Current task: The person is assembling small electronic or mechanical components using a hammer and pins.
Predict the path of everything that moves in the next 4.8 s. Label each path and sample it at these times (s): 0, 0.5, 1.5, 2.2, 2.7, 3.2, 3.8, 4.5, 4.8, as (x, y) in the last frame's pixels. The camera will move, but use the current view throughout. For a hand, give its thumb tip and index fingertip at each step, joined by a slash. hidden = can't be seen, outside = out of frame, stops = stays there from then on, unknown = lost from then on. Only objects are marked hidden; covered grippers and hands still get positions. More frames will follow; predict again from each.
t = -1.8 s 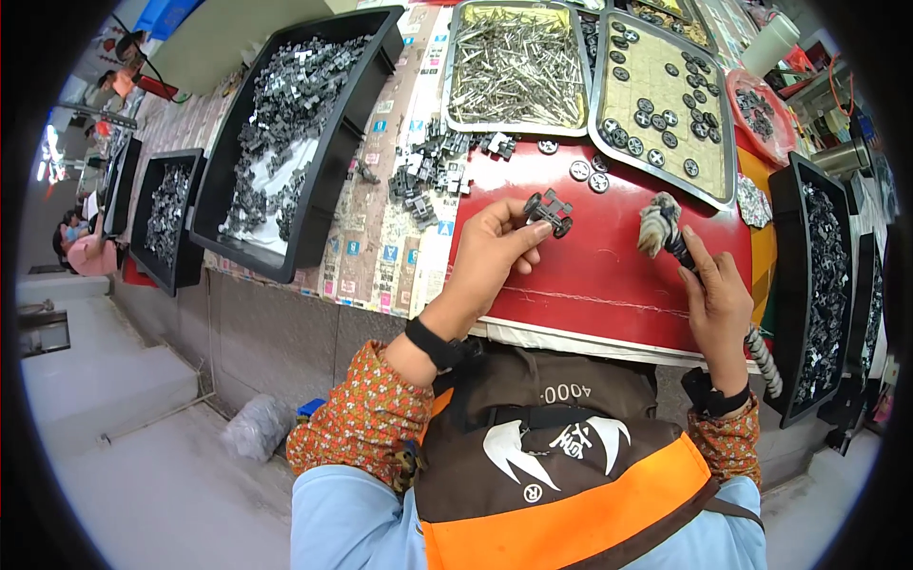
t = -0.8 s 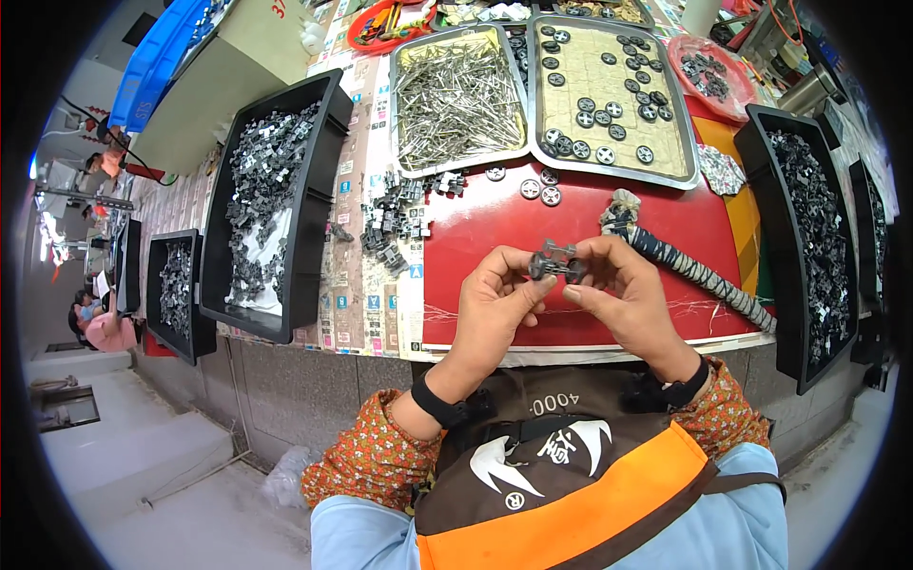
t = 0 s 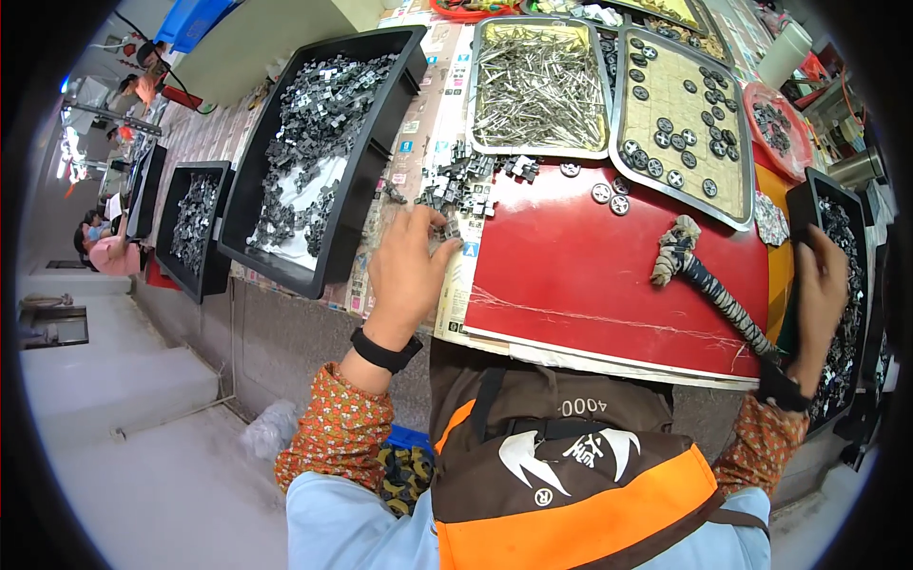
small gray toy chassis: (439, 232) (442, 241) (480, 232) (507, 232) (520, 241) (525, 248) (531, 266) (542, 279) (548, 275)
thin metal axle pin: hidden hidden hidden (545, 243) (552, 251) (553, 262) (559, 280) (570, 298) (572, 294)
left hand: (451, 239)/(437, 224) (451, 251)/(438, 237) (485, 249)/(480, 209) (497, 248)/(502, 220) (508, 253)/(513, 228) (521, 259)/(514, 235) (537, 285)/(515, 253) (546, 298)/(530, 264) (541, 285)/(535, 266)
right hand: (807, 246)/(817, 227) (568, 135)/(571, 138) (549, 112)/(552, 113) (568, 237)/(572, 233) (578, 251)/(586, 250) (571, 268)/(579, 268) (580, 285)/(581, 291) (592, 305)/(598, 306) (594, 306)/(595, 301)

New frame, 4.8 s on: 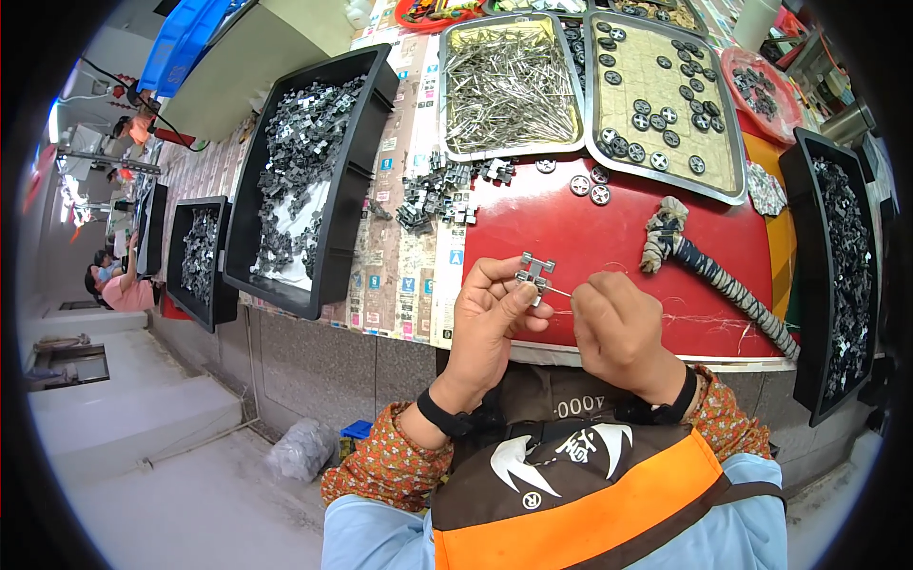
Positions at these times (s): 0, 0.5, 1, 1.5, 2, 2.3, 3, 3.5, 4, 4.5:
small gray toy chassis: (534, 274) (537, 282) (534, 280) (543, 293) (552, 285) (552, 287) (554, 292) (554, 288) (547, 296) (531, 280)
thin metal axle pin: (558, 291) (556, 305) (557, 295) (558, 307) (569, 302) (569, 303) (570, 307) (569, 307) (561, 319) (604, 308)
left hand: (527, 285)/(521, 265) (532, 299)/(520, 282) (535, 294)/(520, 280) (544, 309)/(534, 299) (549, 301)/(536, 283) (553, 304)/(537, 289) (553, 306)/(537, 292) (548, 299)/(542, 281) (534, 301)/(533, 292) (521, 285)/(525, 275)
right hand: (582, 300)/(581, 295) (577, 306)/(575, 318) (583, 310)/(583, 297) (570, 319)/(569, 304) (581, 302)/(583, 306) (580, 303)/(585, 311) (580, 309)/(587, 312) (582, 315)/(591, 314) (575, 335)/(588, 338) (612, 309)/(621, 320)

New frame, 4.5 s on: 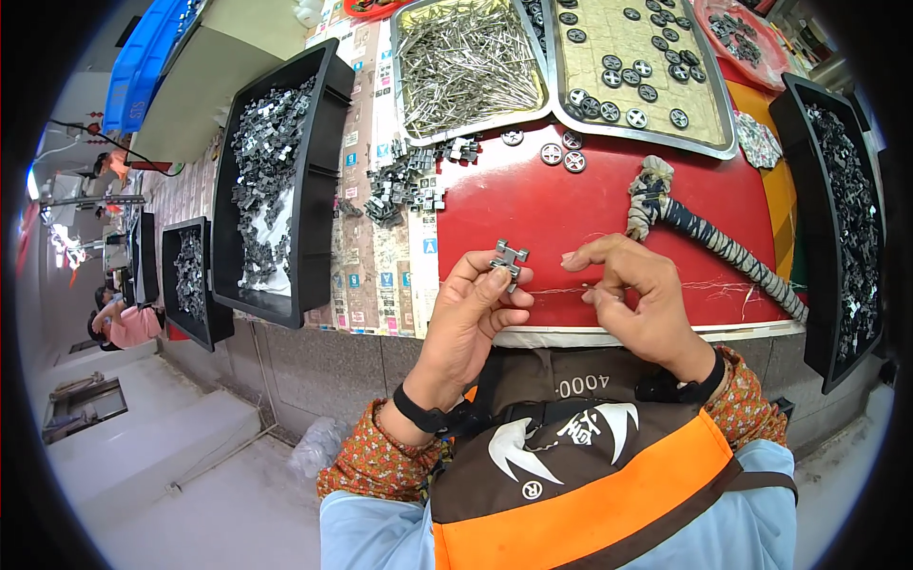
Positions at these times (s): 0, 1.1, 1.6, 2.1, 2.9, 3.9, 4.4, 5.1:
small gray toy chassis: (508, 262) (525, 265) (524, 266) (523, 277) (530, 278) (507, 248) (489, 226) (518, 219)
thin metal axle pin: (588, 286) (541, 278) (542, 281) (541, 293) (550, 294) (515, 257) (497, 232) hidden
black and silver toy wheel: (551, 152) (551, 152) (551, 152) (551, 152) (551, 152) (551, 152) (532, 205) (535, 229)
left hand: (497, 270)/(502, 258) (505, 274)/(519, 269) (510, 275)/(517, 269) (519, 293)/(511, 279) (529, 293)/(519, 280) (500, 257)/(503, 247) (489, 237)/(483, 228) (521, 234)/(509, 220)
right hand: (597, 286)/(607, 297) (560, 287)/(562, 277) (564, 289)/(566, 282) (554, 295)/(556, 303) (566, 297)/(570, 304) (602, 177)/(606, 174) (547, 209)/(540, 194) (574, 247)/(576, 232)

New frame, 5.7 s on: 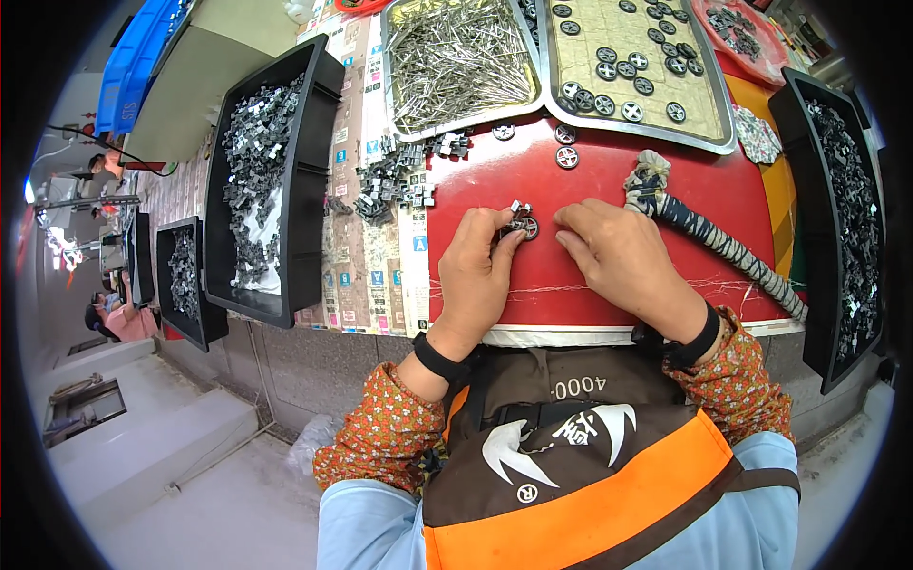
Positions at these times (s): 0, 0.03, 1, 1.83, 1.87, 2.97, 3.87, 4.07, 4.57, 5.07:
cloth-wrapped hammer: (703, 231) (703, 231) (703, 231) (703, 231) (703, 231) (695, 228) (598, 215) (677, 206) (635, 205) (651, 227)
small gray toy chassis: (516, 217) (518, 216) (531, 217) (539, 214) (538, 214) (534, 219) (530, 222) (531, 222) (530, 223) (507, 209)
black and silver toy wheel: (566, 158) (566, 158) (569, 165) (552, 210) (551, 210) (546, 213) (542, 217) (543, 217) (542, 218) (506, 201)
left hand: (515, 231)/(507, 219) (518, 231)/(511, 218) (531, 230)/(524, 214) (534, 227)/(525, 219) (534, 228)/(524, 219) (532, 230)/(525, 219) (530, 231)/(521, 223) (531, 232)/(522, 223) (529, 233)/(522, 224) (518, 224)/(508, 216)
right hand: (567, 235)/(572, 227) (568, 231)/(573, 223) (572, 173)/(571, 162) (563, 219)/(554, 206) (563, 219)/(553, 206) (696, 224)/(701, 191) (627, 221)/(589, 162) (681, 228)/(673, 163) (657, 226)/(640, 162) (665, 235)/(650, 178)

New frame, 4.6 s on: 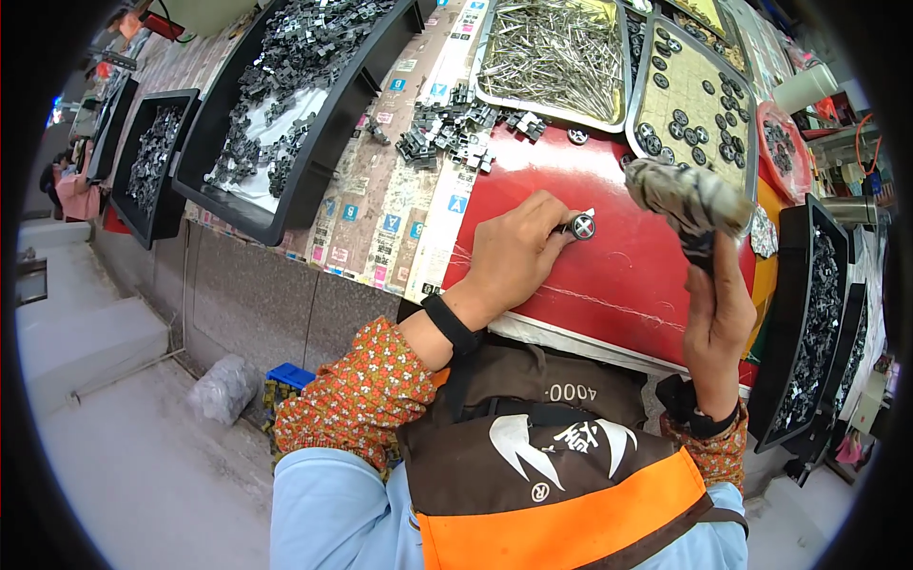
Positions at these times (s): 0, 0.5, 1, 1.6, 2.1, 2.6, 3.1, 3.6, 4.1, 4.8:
cloth-wrapped hammer: (699, 249) (690, 270) (713, 290) stops
small gray toy chassis: (572, 227) (557, 205) (581, 217) (592, 241) (828, 298) hidden hidden hidden hidden hidden
black and silver toy wheel: hidden (568, 222) (561, 204) (574, 235) hidden hidden hidden hidden hidden hidden
black and silver toy wheel: (583, 227) (557, 198) (596, 238) (608, 259) hidden hidden hidden hidden hidden hidden
small gray toy chassis: hidden hidden hidden hidden hidden hidden (477, 172) (492, 178) (527, 204) (562, 245)
thin metal axle pin: hidden hidden hidden hidden hidden hidden hidden hidden (570, 206) (588, 256)
left hand: (565, 235)/(565, 224) (562, 223)/(554, 212) (582, 234)/(575, 227) (589, 257)/(579, 246) (501, 218)/(503, 210) (476, 165)/(489, 144) (471, 182)/(477, 161) (491, 178)/(496, 168) (517, 197)/(532, 186) (558, 248)/(569, 235)
right hand: (691, 272)/(711, 219) (684, 281)/(698, 232) (661, 263)/(665, 241) (594, 275)/(607, 250) (820, 320)/(828, 307) (816, 303)/(825, 292) (604, 112)/(607, 114) (608, 104)/(606, 102) (599, 225)/(600, 215) (605, 260)/(600, 264)

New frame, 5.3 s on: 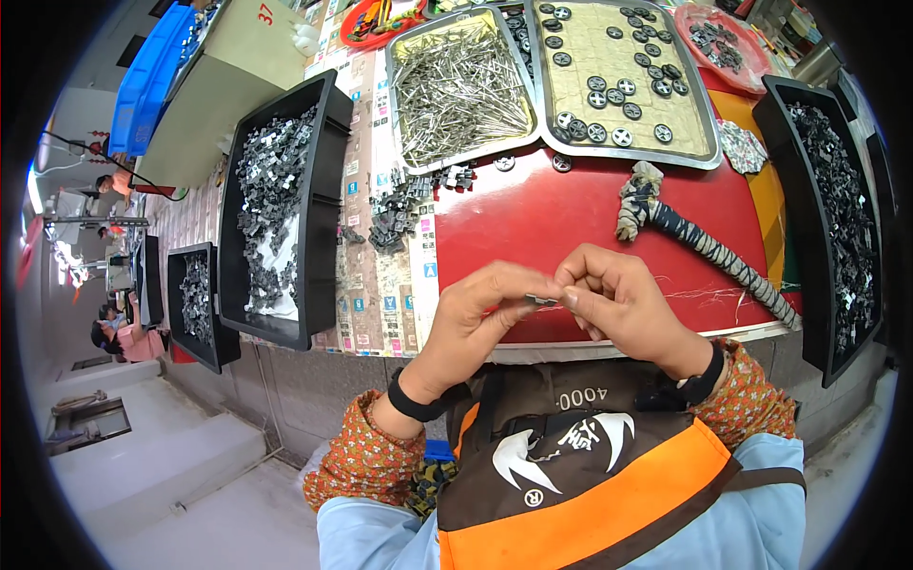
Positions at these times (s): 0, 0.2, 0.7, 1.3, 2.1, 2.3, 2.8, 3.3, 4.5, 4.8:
small gray toy chassis: (541, 299) (540, 276) (538, 269) (550, 282) (485, 253) (480, 257) (526, 233) (525, 226) (549, 232) (549, 230)
thin metal axle pin: (553, 277) (560, 277) (557, 286) (546, 291) (489, 262) (482, 268) hidden hidden hidden hidden
black and silver toy wheel: (504, 162) (504, 162) (504, 162) (504, 162) (504, 161) (522, 212) (540, 240) (538, 241) (549, 242) hidden
black and silver toy wheel: (561, 162) (561, 162) (561, 162) (561, 162) (561, 162) (561, 162) (561, 162) (561, 162) (564, 178) (565, 182)
left hand: (531, 305)/(550, 283) (526, 283)/(511, 213) (526, 281)/(526, 263) (541, 298)/(535, 283) (483, 267)/(478, 249) (479, 268)/(474, 253) (528, 245)/(521, 240) (526, 237)/(521, 232) (543, 247)/(534, 241) (548, 245)/(536, 240)
right hand: (563, 292)/(562, 294) (574, 280)/(577, 270) (571, 291)/(574, 282) (565, 295)/(567, 302) (533, 170)/(514, 162) (551, 215)/(536, 210) (580, 237)/(575, 228) (583, 249)/(580, 240) (579, 159)/(562, 153) (575, 178)/(570, 166)

